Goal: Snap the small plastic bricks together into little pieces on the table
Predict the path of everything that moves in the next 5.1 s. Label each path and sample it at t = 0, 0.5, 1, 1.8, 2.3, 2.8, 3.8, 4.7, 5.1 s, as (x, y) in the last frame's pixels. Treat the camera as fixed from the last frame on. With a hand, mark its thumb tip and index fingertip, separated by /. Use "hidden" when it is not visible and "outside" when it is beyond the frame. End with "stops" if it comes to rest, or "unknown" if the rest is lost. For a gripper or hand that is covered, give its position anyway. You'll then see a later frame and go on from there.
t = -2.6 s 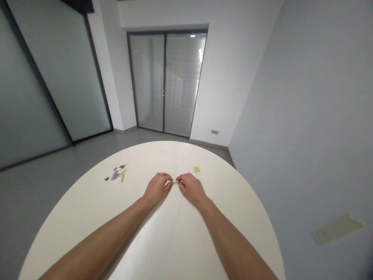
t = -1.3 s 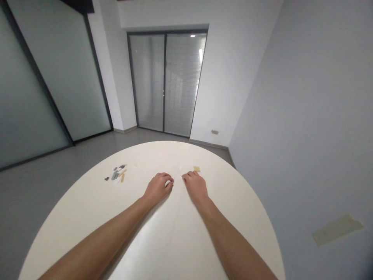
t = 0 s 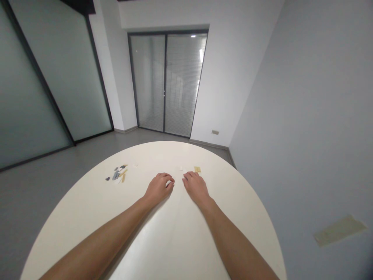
pile of small mixed bricks: (118, 173) (118, 173) (118, 173) (118, 173) (118, 173) (118, 173) (130, 165) (126, 163) (136, 167)
left hand: (172, 182)/(175, 183) (172, 182)/(175, 183) (172, 182)/(175, 183) (172, 182)/(175, 183) (173, 182)/(175, 182) (162, 178)/(161, 173) (140, 171)/(134, 160) (135, 169)/(132, 162) (132, 170)/(134, 162)

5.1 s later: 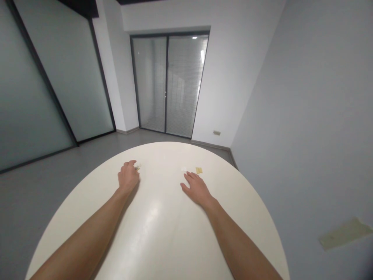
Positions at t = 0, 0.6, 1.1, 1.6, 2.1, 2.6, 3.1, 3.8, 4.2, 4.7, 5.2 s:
pile of small mixed bricks: (138, 167) (129, 168) stops
left hand: (134, 170)/(136, 162) (140, 167)/(142, 159) (140, 167)/(144, 160) (153, 166)/(153, 163) (174, 179)/(177, 174) (175, 179)/(177, 177) (174, 176)/(177, 176) (174, 178)/(177, 177) (174, 180)/(177, 180) (174, 179)/(177, 179) (174, 178)/(177, 176)
right hand: (182, 184)/(184, 175) (182, 184)/(183, 175) (182, 184)/(183, 175) (181, 184)/(183, 174) (177, 184)/(175, 181) (179, 179)/(178, 178) stops

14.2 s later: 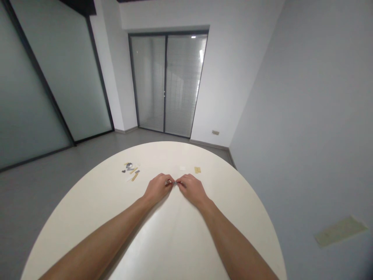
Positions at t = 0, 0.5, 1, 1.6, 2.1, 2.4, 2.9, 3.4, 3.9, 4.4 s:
small gray brick piece: (175, 183) (176, 183) (175, 183) (176, 183) (177, 182) (173, 178) (167, 171) (170, 171) (169, 166) (169, 167)
left hand: (171, 184)/(174, 183) (172, 184)/(174, 184) (173, 184)/(175, 185) (173, 184)/(175, 184) (173, 185)/(177, 186) (172, 182)/(173, 185) (169, 182)/(173, 175) (170, 183)/(174, 178) (174, 182)/(173, 174) unknown

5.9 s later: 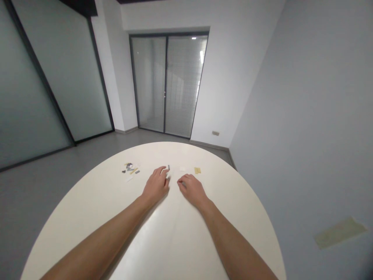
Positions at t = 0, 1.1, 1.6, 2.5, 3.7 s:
left hand: (166, 179)/(169, 172) (169, 182)/(171, 182) (170, 183)/(174, 183) (168, 182)/(173, 181) (170, 179)/(173, 178)

